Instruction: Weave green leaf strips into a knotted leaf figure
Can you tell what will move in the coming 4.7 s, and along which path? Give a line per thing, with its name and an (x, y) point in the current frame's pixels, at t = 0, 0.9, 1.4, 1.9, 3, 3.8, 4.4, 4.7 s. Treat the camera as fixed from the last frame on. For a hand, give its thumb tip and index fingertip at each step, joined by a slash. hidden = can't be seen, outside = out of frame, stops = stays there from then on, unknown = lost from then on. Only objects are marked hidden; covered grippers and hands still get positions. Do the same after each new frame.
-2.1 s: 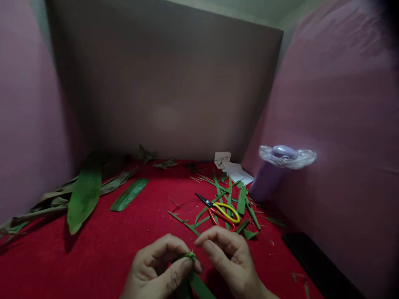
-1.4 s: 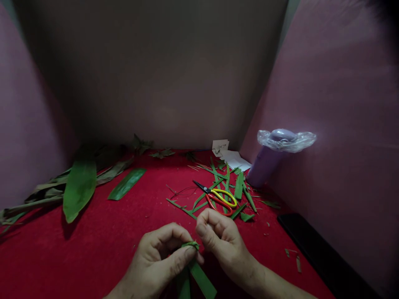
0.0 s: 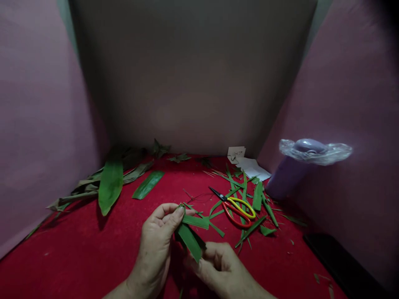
knotted green leaf figure: (189, 231) (190, 234) (190, 233) (193, 235) (187, 228) (193, 232) (194, 230) (197, 234)
left hand: (185, 208)/(182, 210) (191, 213)/(184, 214) (191, 213)/(184, 215) (196, 218)/(188, 215) (194, 216)/(182, 208) (195, 234)/(193, 218) (202, 230)/(194, 216) (207, 227)/(194, 218)

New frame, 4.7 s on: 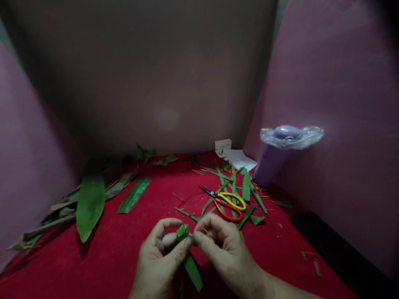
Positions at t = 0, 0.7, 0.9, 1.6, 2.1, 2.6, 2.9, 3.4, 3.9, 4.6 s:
knotted green leaf figure: (186, 246) (188, 247) (188, 248) (188, 243) (187, 232) (187, 228) (185, 227) (185, 227) (190, 224) (192, 227)
left hand: (196, 236)/(183, 228) (192, 250)/(188, 238) (191, 251)/(190, 239) (200, 244)/(187, 235) (184, 222)/(185, 220) (181, 223)/(178, 219) (182, 226)/(178, 220) (181, 224)/(177, 220) (184, 226)/(183, 225) (175, 223)/(174, 218)
right hand: (195, 233)/(197, 243) (196, 252)/(192, 251) (198, 252)/(193, 256) (201, 247)/(196, 248) (192, 250)/(192, 241) (196, 234)/(191, 233) (195, 237)/(191, 234) (205, 225)/(207, 234) (194, 238)/(196, 237) (195, 234)/(198, 245)

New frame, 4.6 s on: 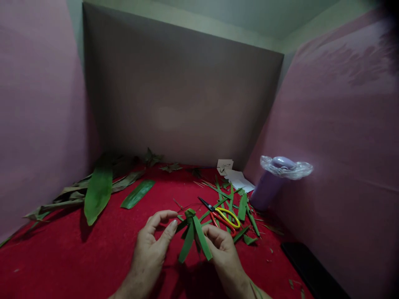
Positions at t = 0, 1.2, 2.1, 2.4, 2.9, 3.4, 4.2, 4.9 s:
knotted green leaf figure: (193, 227) (190, 237) (188, 238) (180, 228) (185, 241) (186, 243) stops
left hand: (179, 220)/(178, 215) (187, 231)/(184, 236) (187, 235)/(182, 226) (180, 221)/(173, 216) (189, 235)/(180, 227) (192, 240)/(183, 229) stops
right hand: (195, 233)/(195, 245) (195, 241)/(202, 254) (198, 237)/(198, 250) (202, 225)/(202, 234) (190, 253)/(193, 232) (193, 247)/(190, 238) (189, 244)/(190, 238) (193, 236)/(192, 241)

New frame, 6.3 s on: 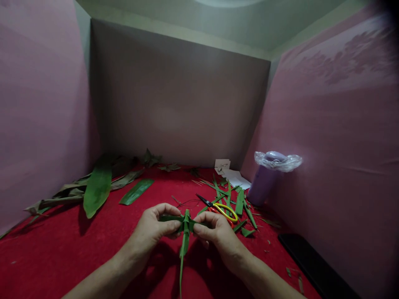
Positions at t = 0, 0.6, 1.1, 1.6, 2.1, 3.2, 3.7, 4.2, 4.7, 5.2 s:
knotted green leaf figure: (186, 225) (191, 222) (190, 222) (189, 223) (189, 224) (185, 225) (184, 225) (179, 219) (183, 213) (184, 213)
left hand: (185, 221)/(181, 215) (188, 221)/(184, 219) (185, 216)/(183, 221) (182, 212)/(184, 219) (183, 213)/(184, 219) (184, 211)/(187, 216) (185, 212)/(184, 217) (176, 207)/(173, 216) (182, 212)/(174, 205) (186, 222)/(185, 222)
right hand: (192, 225)/(196, 227) (195, 220)/(197, 222) (195, 222)/(197, 224) (194, 221)/(196, 226) (194, 220)/(196, 227) (193, 223)/(196, 232) (196, 220)/(195, 226) (183, 247)/(191, 260) (188, 239)/(190, 254) (189, 237)/(191, 254)

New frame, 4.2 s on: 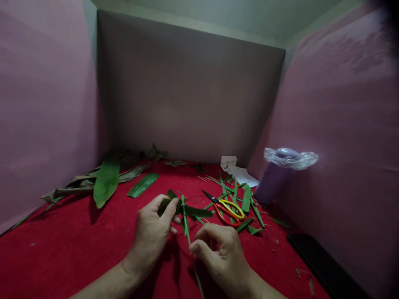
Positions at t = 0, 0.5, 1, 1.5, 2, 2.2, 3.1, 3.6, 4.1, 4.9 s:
knotted green leaf figure: (185, 213) (189, 207) (190, 207) (188, 206) (187, 206) (186, 205) (194, 201) (191, 201) (193, 198) (192, 204)
left hand: (182, 201)/(179, 209) (188, 205)/(180, 199) (192, 216)/(191, 216) (192, 216)/(188, 215) (191, 216)/(188, 214) (189, 215)/(189, 213) (191, 215)/(193, 208) (190, 218)/(194, 213) (194, 217)/(192, 219) (193, 219)/(195, 219)
right hand: (189, 240)/(196, 253) (194, 233)/(196, 248) (195, 231)/(196, 247) (196, 230)/(199, 247) (195, 227)/(200, 242) (195, 225)/(199, 239) (199, 219)/(199, 229) (205, 216)/(206, 226) (203, 217)/(205, 230) (194, 231)/(197, 241)

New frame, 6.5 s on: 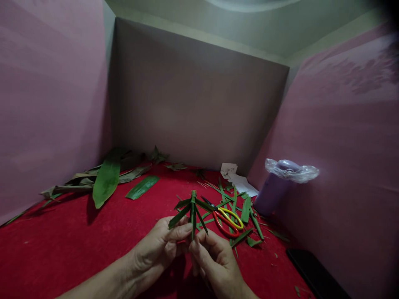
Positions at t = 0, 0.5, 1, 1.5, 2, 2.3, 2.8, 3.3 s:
knotted green leaf figure: (193, 208) (188, 205) (184, 206) (189, 205) (189, 205) (187, 204) (192, 203) (190, 202)
left hand: (194, 226)/(197, 229) (192, 224)/(191, 223) (190, 219)/(195, 218) (195, 219)/(199, 230) (195, 223)/(192, 220) (193, 224)/(195, 226) (195, 224)/(195, 226) (195, 224)/(194, 219)
right hand: (192, 241)/(194, 255) (190, 245)/(193, 255) (192, 243)/(196, 250) (190, 242)/(200, 249) (194, 239)/(203, 252) (196, 234)/(201, 248) (196, 236)/(202, 250) (197, 231)/(202, 243)

